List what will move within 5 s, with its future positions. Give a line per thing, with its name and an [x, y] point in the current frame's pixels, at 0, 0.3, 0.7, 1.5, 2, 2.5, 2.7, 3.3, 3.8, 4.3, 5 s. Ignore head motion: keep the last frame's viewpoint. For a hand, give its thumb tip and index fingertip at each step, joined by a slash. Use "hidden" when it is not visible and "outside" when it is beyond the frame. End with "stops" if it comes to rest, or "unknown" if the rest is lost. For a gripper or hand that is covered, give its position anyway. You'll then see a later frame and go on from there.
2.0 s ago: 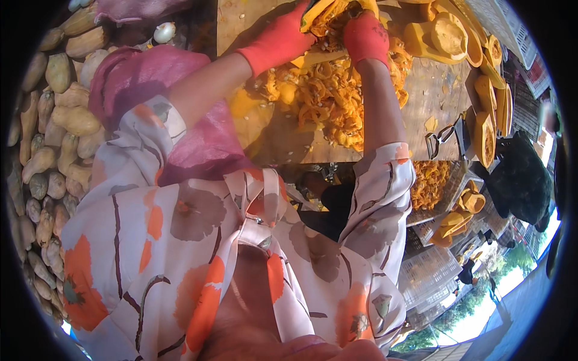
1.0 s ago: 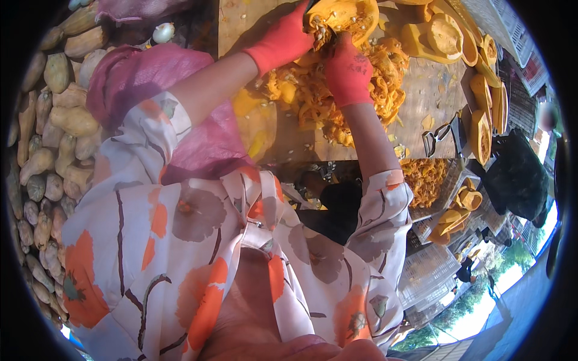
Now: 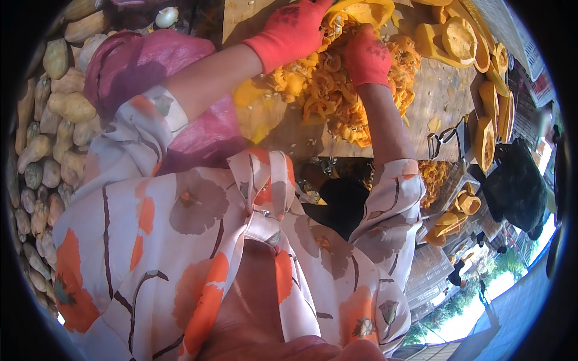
peeled orange squash half: [356, 14] [361, 11] [365, 13] outside outside outside outside stops
long peeled orange squash half: [485, 144] [485, 144] [485, 144] [485, 144] [485, 144] [485, 144] [485, 144] [484, 143] [483, 143] outside outside
small metal scoop: hidden hidden hidden hidden hidden hidden hidden hidden hidden [298, 136] [365, 4]
left hand: [316, 26]/outside [319, 24]/outside [324, 26]/outside [354, 1]/outside outside outside unknown
right hand: [356, 39]/[362, 38] [352, 45]/[360, 44] [355, 48]/[361, 45] [383, 29]/[385, 22] [332, 83]/[332, 76] [293, 125]/[295, 118] [299, 137]/[298, 125] [356, 129]/[347, 107] [337, 140]/[331, 124] [300, 147]/[296, 140] [359, 11]/outside

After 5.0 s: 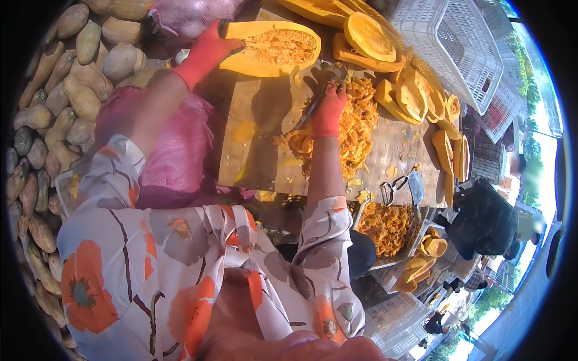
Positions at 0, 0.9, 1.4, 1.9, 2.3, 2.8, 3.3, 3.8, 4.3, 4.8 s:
long peeled orange squash half: [269, 49] [287, 70] [294, 80] [295, 82] [291, 82] [295, 80] [288, 77] [280, 77] [271, 81] [275, 86]
small metal scoop: [336, 74] [309, 66] [297, 85] [330, 78] [333, 72] [319, 72] hidden hidden hidden hidden
left hand: [241, 42]/[234, 27] [266, 73]/[265, 49] [274, 78]/[271, 57] [268, 74]/[268, 51] [275, 76]/[273, 54] [276, 75]/[276, 53] [272, 68]/[277, 36] [272, 82]/[277, 47] [274, 88]/[281, 54] [281, 89]/[285, 55]
right hand: [331, 80]/[328, 71] [313, 71]/[318, 70] [306, 93]/[311, 91] [325, 90]/[331, 90] [332, 81]/[333, 85] [319, 81]/[320, 81] [343, 74]/[347, 73] [333, 90]/[336, 91] [338, 94]/[343, 92] [306, 99]/[302, 101]

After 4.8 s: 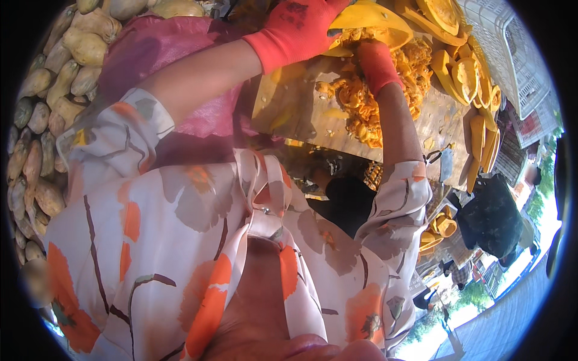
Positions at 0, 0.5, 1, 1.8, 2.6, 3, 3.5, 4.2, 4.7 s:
long peeled orange squash half: [363, 27] [382, 25] [386, 24] [393, 28] [394, 32] [391, 28] [376, 22] [363, 13] [346, 9]
small metal scoop: hidden hidden [372, 37] hidden hidden hidden [368, 28] [317, 71] [395, 63]
left hand: [340, 31]/outside [356, 24]/outside [357, 17]/outside [363, 25]/outside [360, 31]/[382, 0] [358, 27]/outside [345, 20]/outside [330, 1]/outside [308, 15]/[304, 9]
right hand: [358, 47]/[352, 49] [407, 57]/[409, 60] [372, 45]/[375, 43] [407, 47]/[409, 54] [381, 52]/[380, 52] [382, 48]/[386, 49] [377, 36]/[379, 37] [318, 77]/[329, 61] [384, 67]/[388, 58]

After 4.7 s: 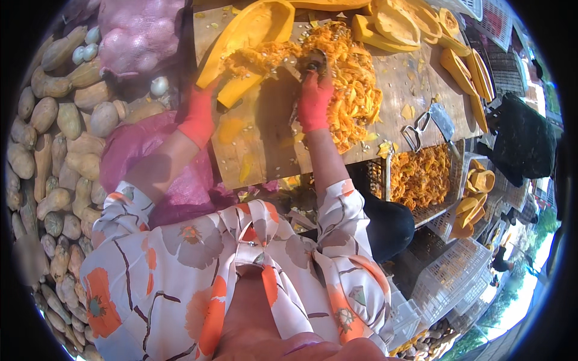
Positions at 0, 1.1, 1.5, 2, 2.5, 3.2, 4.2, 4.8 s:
long peeled orange squash half: [246, 49] [266, 70] [257, 87] [275, 91] [293, 94] [290, 82] [286, 81] [291, 87]
small metal scoop: [313, 62] [345, 42] [319, 61] [324, 57] [329, 52] hidden hidden hidden
left hand: [219, 76]/[218, 71] [217, 64]/[217, 52] [223, 99]/[228, 94] [258, 117]/[249, 106] [274, 125]/[263, 106] [267, 116]/[255, 93] [265, 110]/[255, 76] [273, 118]/[255, 99]
right hand: [306, 73]/[305, 63] [341, 53]/[346, 54] [325, 71]/[331, 73] [314, 70]/[323, 71] [336, 58]/[343, 59] [291, 113]/[301, 108] [307, 99]/[317, 96] [337, 64]/[345, 67]

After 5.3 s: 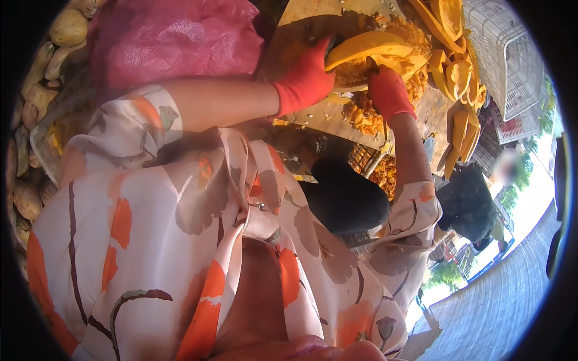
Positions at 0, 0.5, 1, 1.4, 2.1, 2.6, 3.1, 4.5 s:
long peeled orange squash half: [372, 60] [371, 59] [375, 63] [366, 50] [379, 48] [379, 41] [381, 45] [399, 43]
small metal scoop: [372, 63] [351, 82] hidden hidden [409, 51] [372, 36] hidden hidden
left hand: [334, 74]/[332, 38] [331, 70]/[334, 36] [333, 66]/[331, 33] [335, 46]/[325, 27] [342, 42]/[333, 16] [343, 39]/[336, 20] [345, 44]/[348, 19] [359, 13]/[379, 0]
right hand: [379, 76]/[380, 76] [354, 84]/[359, 87] [363, 81]/[364, 83] [407, 60]/[404, 65] [400, 60]/[397, 64] [379, 46]/[379, 49] [380, 53]/[381, 56] [365, 45]/[368, 45]

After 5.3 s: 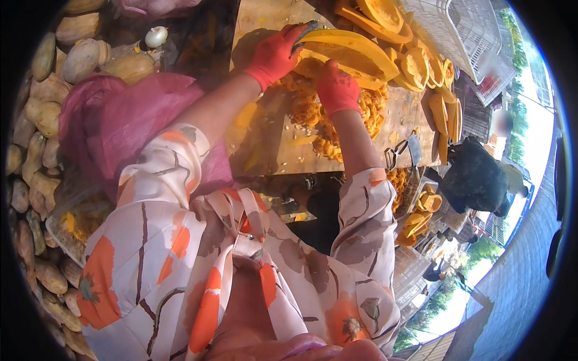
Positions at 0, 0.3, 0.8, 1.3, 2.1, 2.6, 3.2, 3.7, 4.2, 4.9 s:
long peeled orange squash half: [345, 58] [346, 56] [346, 54] [343, 52] [343, 63] [330, 53] [405, 107] [421, 113] stops
left hand: [300, 47]/[307, 26] [301, 45]/[307, 23] [286, 42]/[295, 21] [294, 39]/[298, 20] [295, 41]/[299, 23] [273, 31]/[273, 24] [370, 79]/[368, 74] [408, 96]/[405, 86] [332, 80]/[325, 81] [273, 114]/[265, 109]
right hand: [329, 71]/[332, 74] [324, 63]/[327, 64] [303, 66]/[308, 62] [307, 67]/[311, 61] [308, 81]/[311, 78] [301, 133]/[301, 130] [279, 176]/[277, 163] [293, 166]/[289, 156] [297, 185]/[294, 179] [290, 163]/[285, 154]

